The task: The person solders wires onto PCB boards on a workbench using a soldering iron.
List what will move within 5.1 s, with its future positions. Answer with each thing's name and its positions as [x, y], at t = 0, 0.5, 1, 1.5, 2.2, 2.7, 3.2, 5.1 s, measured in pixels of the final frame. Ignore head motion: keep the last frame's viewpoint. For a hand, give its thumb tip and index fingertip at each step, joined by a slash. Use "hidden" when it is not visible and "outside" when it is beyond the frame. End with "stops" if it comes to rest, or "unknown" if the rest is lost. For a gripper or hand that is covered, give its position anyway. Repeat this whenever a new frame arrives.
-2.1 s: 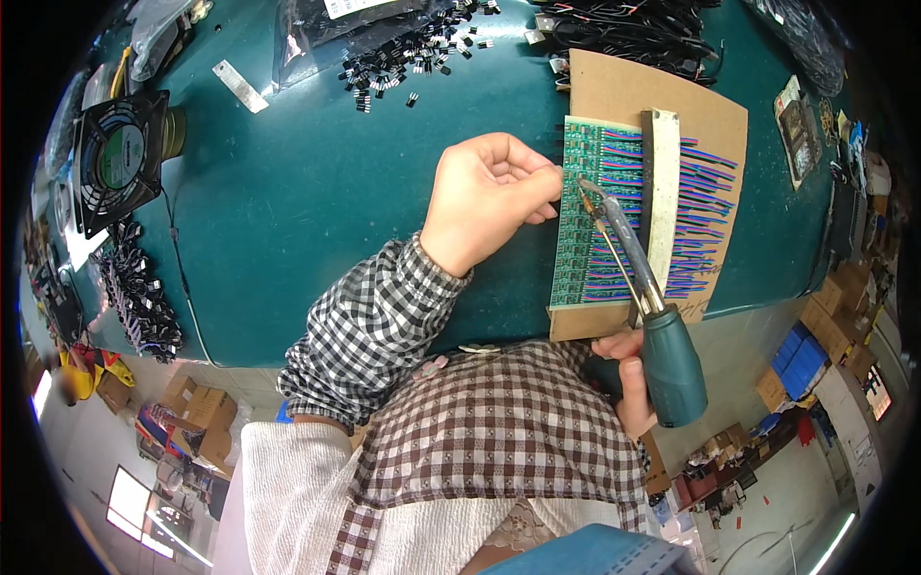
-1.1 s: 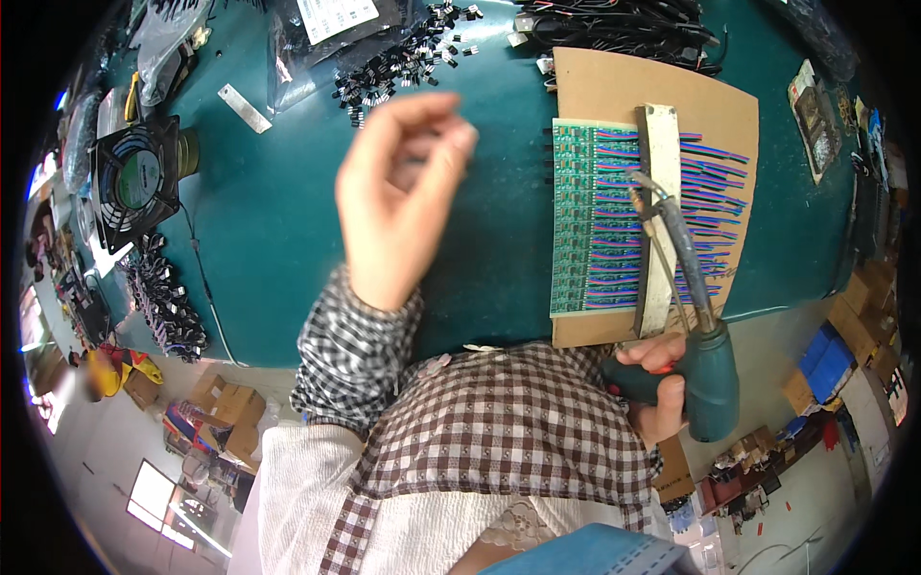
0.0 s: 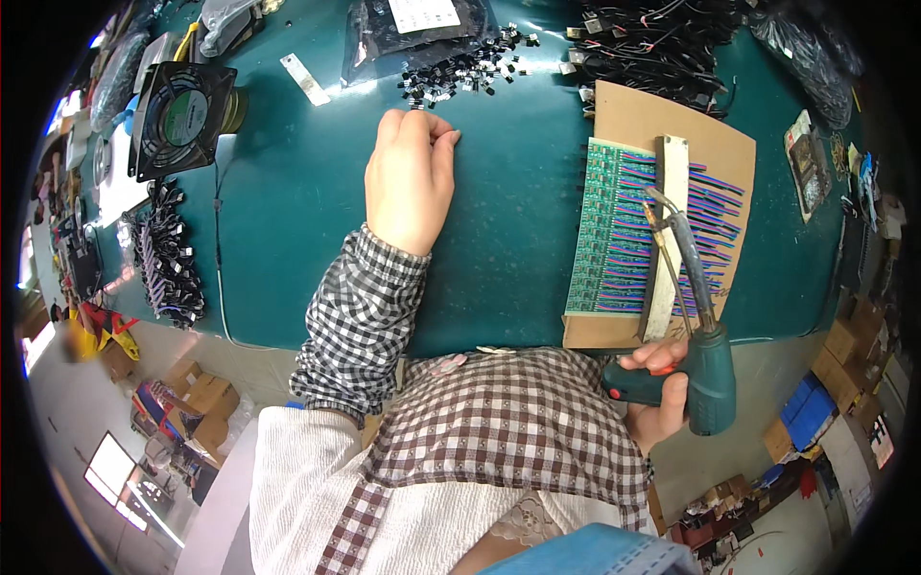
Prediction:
teal soldering gun: [707, 339] [710, 294] [710, 306] [716, 328] [674, 343] [672, 339] [665, 338] [661, 334]
small black connector: hidden [616, 285] [628, 307] [574, 208] [581, 201] [582, 202] [581, 201] hidden
left hand: [449, 138]/[441, 134] [598, 274]/[611, 266] [604, 321]/[613, 302] [567, 214]/[566, 211] [572, 204]/[572, 204] stops
right hand: [682, 379]/[676, 346] [622, 321]/[660, 292] [627, 319]/[659, 304] [672, 365]/[682, 320] [645, 375]/[638, 345] [646, 376]/[638, 345] [638, 372]/[630, 352] [627, 370]/[619, 361]

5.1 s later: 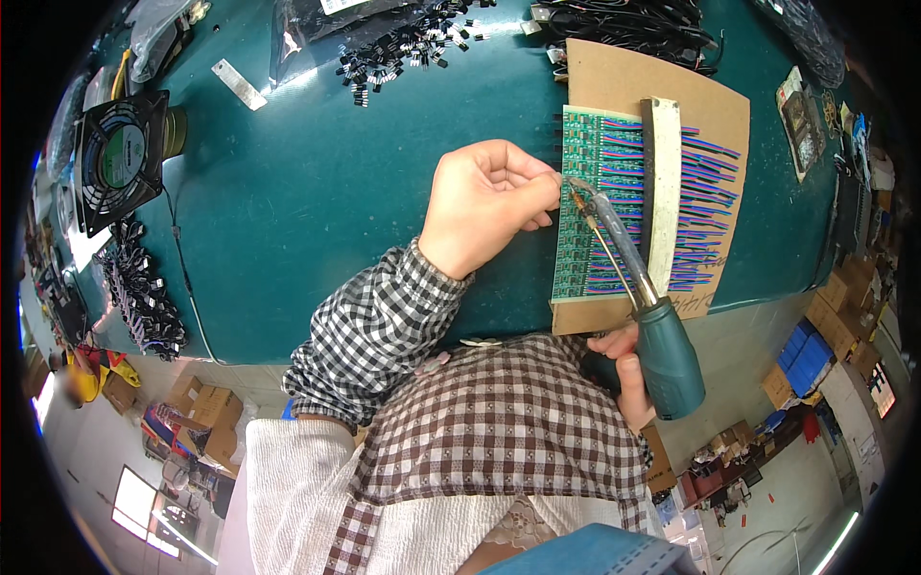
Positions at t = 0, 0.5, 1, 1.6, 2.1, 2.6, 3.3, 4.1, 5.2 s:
teal soldering gun: [656, 315] [654, 320] [658, 321] [660, 323] [655, 321] [658, 323] [661, 327] [696, 331] [703, 291]
right hand: [622, 356]/[613, 344] [621, 358]/[613, 350] [624, 362]/[615, 353] [632, 359]/[618, 348] [623, 362]/[610, 355] [628, 361]/[616, 352] [627, 362]/[615, 356] [668, 376]/[656, 338] [610, 325]/[643, 289]

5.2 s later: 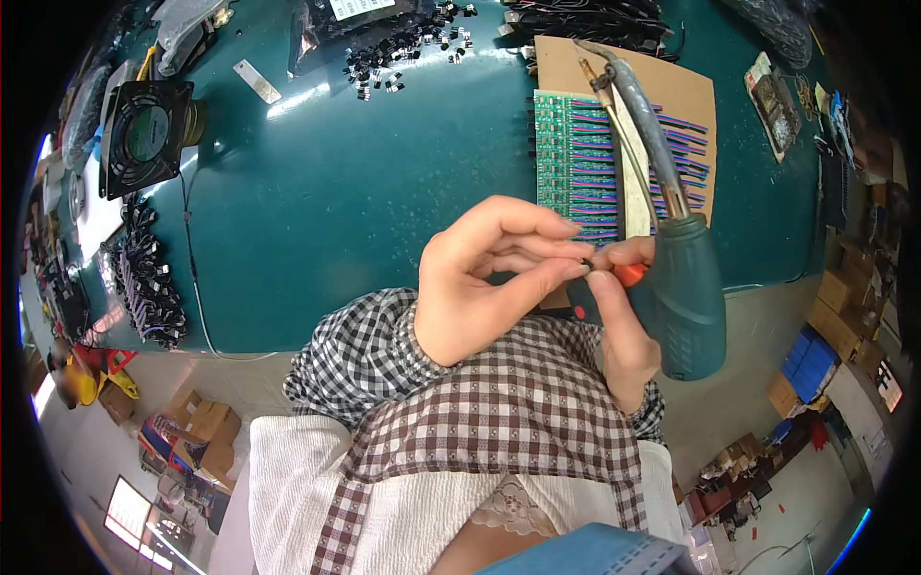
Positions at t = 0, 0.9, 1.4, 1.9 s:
teal soldering gun: [682, 239] [666, 237] [689, 249] [640, 252]
left hand: [561, 267]/[562, 226] [559, 263]/[575, 215] [566, 286]/[579, 247] [544, 274]/[556, 261]
right hand: [596, 282]/[624, 243] [593, 275]/[609, 252] [595, 285]/[637, 253] [566, 273]/[585, 262]

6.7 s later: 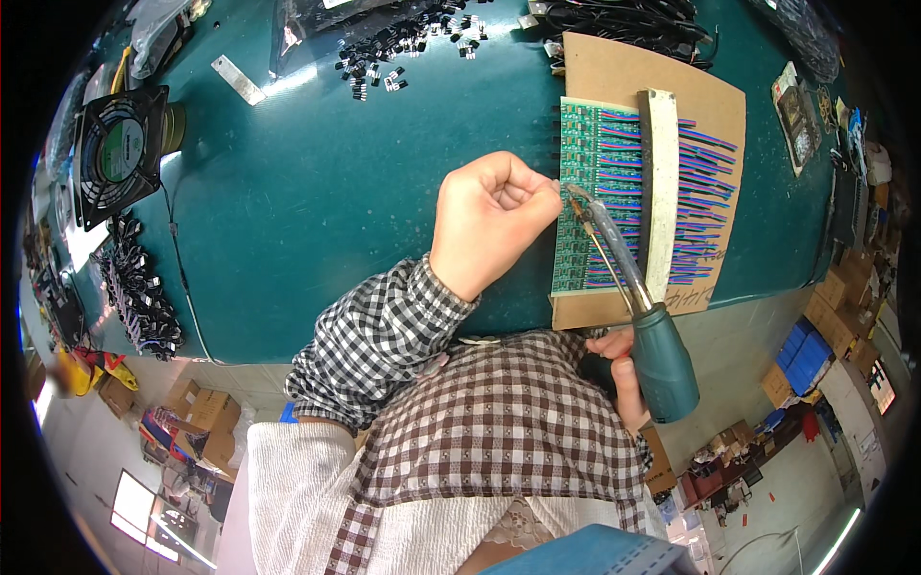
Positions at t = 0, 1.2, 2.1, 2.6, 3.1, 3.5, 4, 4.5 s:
teal soldering gun: [651, 319] [657, 333] [696, 334] [710, 324] [706, 326] [717, 318] [716, 308] [702, 299]
small black connector: hidden hidden hidden hidden hidden hidden [586, 262] [616, 306]
left hand: [552, 193]/[543, 199] [553, 192]/[543, 198] [502, 152]/[501, 141] [438, 90]/[430, 77] [455, 60]/[442, 59] [511, 200]/[510, 192] [575, 275]/[597, 249] [595, 309]/[617, 290]
right hand: [610, 361]/[626, 337] [624, 369]/[617, 353] [671, 373]/[654, 340] [688, 370]/[676, 329] [679, 371]/[667, 334] [667, 361]/[664, 319] [630, 315]/[664, 291] [618, 310]/[646, 300]

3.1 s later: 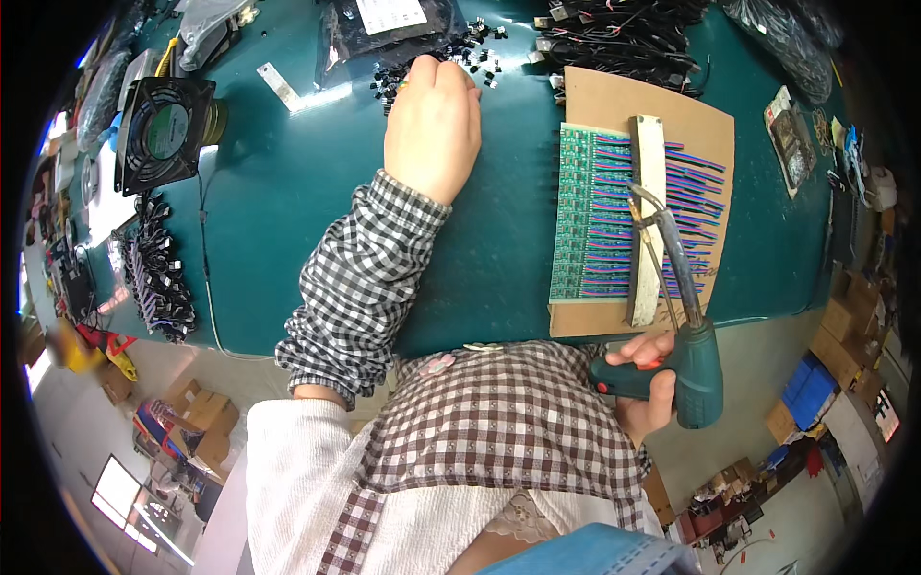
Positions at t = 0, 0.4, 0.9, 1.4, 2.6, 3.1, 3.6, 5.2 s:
teal soldering gun: [695, 333] [701, 320] [700, 311] [687, 303] [662, 341] [649, 342] [646, 341] [641, 339]
small black connector: hidden hidden [578, 269] [607, 311] [555, 213] [555, 213] [556, 214] hidden
left hand: [472, 92]/[460, 90] [513, 211]/[512, 204] [567, 279]/[589, 258] [587, 312]/[607, 295] [550, 222]/[546, 223] stops
right hand: [668, 376]/[658, 344] [654, 360]/[653, 324] [619, 320]/[651, 297] [608, 315]/[634, 305] [619, 370]/[630, 344] [610, 377]/[625, 346] [607, 375]/[622, 354] [600, 372]/[613, 355]

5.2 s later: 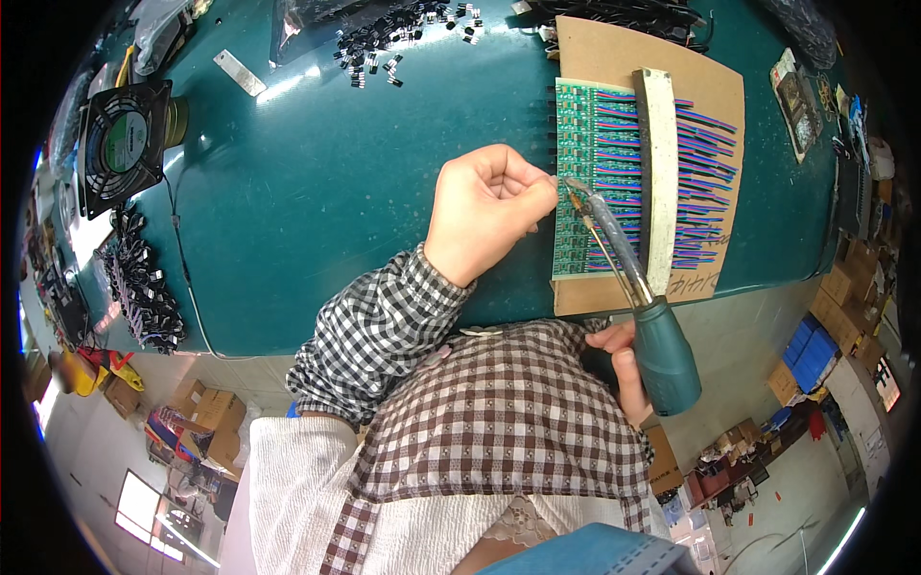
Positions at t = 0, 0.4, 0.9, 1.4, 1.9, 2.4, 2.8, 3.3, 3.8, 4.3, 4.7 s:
teal soldering gun: [653, 313] [652, 312] [650, 318] [647, 318] [657, 326] [667, 324] [693, 323] [710, 310] [705, 315] [713, 289] [688, 270]
right hand: [610, 351]/[623, 331] [610, 348]/[621, 331] [618, 349]/[610, 343] [617, 351]/[608, 344] [624, 360]/[616, 350] [635, 357]/[623, 346] [664, 357]/[654, 332] [683, 354]/[672, 321] [675, 355]/[672, 323] [666, 332]/[675, 292] [608, 303]/[633, 287]

